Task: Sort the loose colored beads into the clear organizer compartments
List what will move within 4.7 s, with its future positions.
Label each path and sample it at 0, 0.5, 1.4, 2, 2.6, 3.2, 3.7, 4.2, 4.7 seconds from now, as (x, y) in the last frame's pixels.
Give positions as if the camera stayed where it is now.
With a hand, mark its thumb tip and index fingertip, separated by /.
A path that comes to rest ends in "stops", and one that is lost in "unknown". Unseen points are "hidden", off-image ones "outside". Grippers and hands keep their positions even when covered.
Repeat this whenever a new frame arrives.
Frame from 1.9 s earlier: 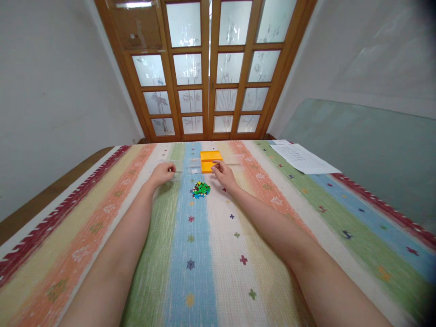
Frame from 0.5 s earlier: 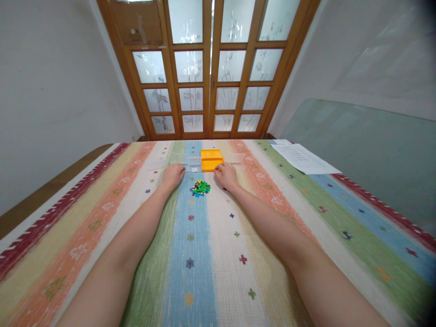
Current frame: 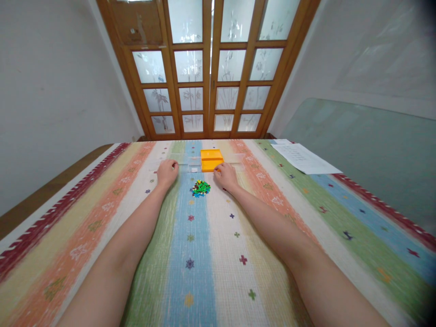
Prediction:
clear hinged plastic box: hidden (151, 168) (149, 167) (188, 179) (199, 187) (148, 166) (151, 167) (152, 164) (159, 163)
left hand: (175, 165)/(177, 165) (157, 171)/(152, 164) (154, 166)/(151, 162) (194, 179)/(188, 172) (194, 191)/(199, 181) (147, 164)/(152, 161) (147, 174)/(150, 169) (155, 174)/(156, 171) (160, 174)/(162, 173)
right hand: (216, 172)/(215, 171) (215, 171)/(214, 171) (202, 179)/(199, 180) (200, 179)/(196, 177) (212, 167)/(207, 164) (207, 170)/(203, 167) (206, 173)/(202, 173) (204, 174)/(201, 175) (203, 175)/(201, 177)

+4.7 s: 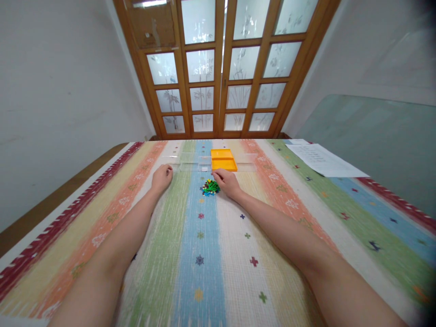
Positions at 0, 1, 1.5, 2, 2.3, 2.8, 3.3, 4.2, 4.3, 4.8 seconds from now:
left hand: (172, 172)/(173, 172) (173, 174)/(176, 172) (172, 174)/(175, 172) (172, 174)/(175, 172) (173, 174)/(176, 172) (177, 173)/(179, 171) (216, 192)/(218, 179) (209, 184)/(210, 184) (209, 184)/(211, 183) (211, 188)/(215, 181)
right hand: (213, 174)/(211, 176) (218, 171)/(216, 174) (230, 167)/(229, 166) (231, 169)/(229, 168) (242, 166)/(237, 163) (239, 167)/(235, 166) (227, 178)/(224, 177) (219, 184)/(217, 183) (217, 187)/(216, 183) (222, 180)/(220, 180)

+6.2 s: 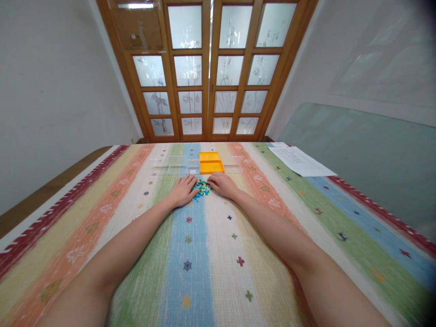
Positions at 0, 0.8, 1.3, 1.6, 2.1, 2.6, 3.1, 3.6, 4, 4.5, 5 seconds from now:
green bead: hidden hidden hidden hidden hidden (184, 178) (180, 172) (171, 169) (167, 170) (160, 171) (161, 171)
dark red bead: hidden hidden hidden hidden hidden hidden (210, 179) (231, 164) (233, 166) (228, 166) (225, 167)
left hand: (199, 190)/(199, 179) (185, 181)/(190, 180) (188, 183)/(190, 183) (189, 182)/(188, 184) (189, 182)/(189, 184) (185, 180)/(186, 180) (177, 174)/(178, 175) (169, 171)/(169, 172) (166, 170)/(166, 170) (159, 168)/(157, 167) (167, 171)/(167, 168)
right hand: (209, 183)/(208, 184) (205, 187)/(204, 185) (205, 187)/(205, 186) (209, 187)/(207, 188) (206, 189)/(205, 189) (206, 186)/(206, 186) (210, 181)/(210, 181) (232, 166)/(231, 165) (235, 166)/(232, 164) (230, 168)/(227, 167) (227, 170)/(224, 168)

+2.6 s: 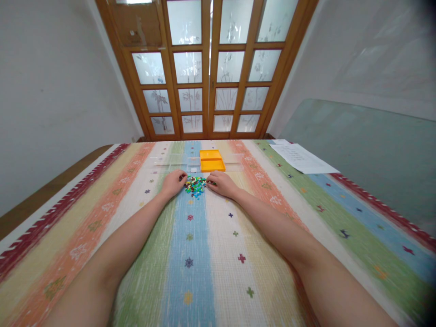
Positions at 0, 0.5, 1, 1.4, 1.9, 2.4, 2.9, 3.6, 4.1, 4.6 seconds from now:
green bead: (185, 176) (180, 170) (172, 167) (168, 168) (161, 169) stops
dark red bead: hidden (210, 177) (232, 162) (234, 163) (229, 164) (226, 165) (224, 167) (223, 169) hidden hidden
left hand: (186, 178)/(187, 179) (178, 172)/(179, 173) (170, 170)/(170, 170) (167, 168)/(167, 168) (159, 166)/(158, 165) (168, 169)/(168, 167) (181, 185)/(185, 184) (179, 178)/(179, 176) (175, 173)/(177, 172) (176, 171)/(178, 169)
right hand: (207, 184)/(207, 184) (211, 179)/(211, 179) (233, 164)/(232, 163) (236, 164)/(233, 162) (231, 166)/(228, 165) (228, 168)/(225, 166) (226, 169)/(222, 168) (224, 170)/(221, 170) (212, 180)/(210, 180) (209, 183)/(206, 182)

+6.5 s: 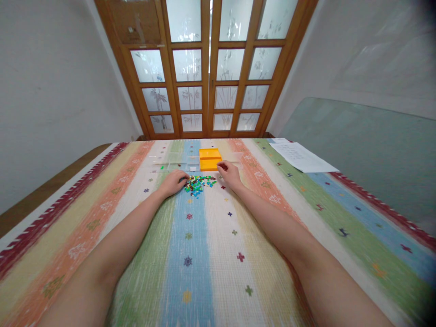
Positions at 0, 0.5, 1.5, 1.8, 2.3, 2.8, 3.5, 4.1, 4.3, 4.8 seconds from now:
yellow bead: hidden hidden hidden hidden hidden (189, 175) (190, 169) (195, 168) stops
left hand: (187, 181)/(191, 182) (189, 181)/(193, 181) (189, 180)/(194, 179) (190, 182)/(194, 183) (188, 179)/(190, 182) (187, 178)/(191, 179) (186, 173)/(191, 168) (188, 170)/(188, 163) (186, 172)/(188, 164) (191, 178)/(196, 175)

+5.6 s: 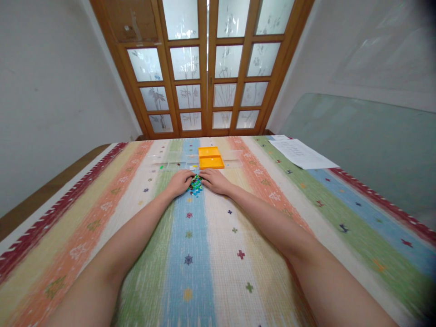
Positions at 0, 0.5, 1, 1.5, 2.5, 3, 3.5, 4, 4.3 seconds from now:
dark brown bead: hidden hidden hidden (186, 181) (177, 165) stops
left hand: (192, 179)/(197, 178) (189, 176)/(195, 171) (180, 180)/(186, 178) (186, 181)/(187, 181) (175, 164)/(174, 161) (185, 177)/(186, 176) (178, 170)/(179, 169) (156, 163)/(156, 161) (156, 163)/(155, 161)
right hand: (201, 182)/(197, 177) (209, 174)/(206, 174) (210, 174)/(207, 175) stops

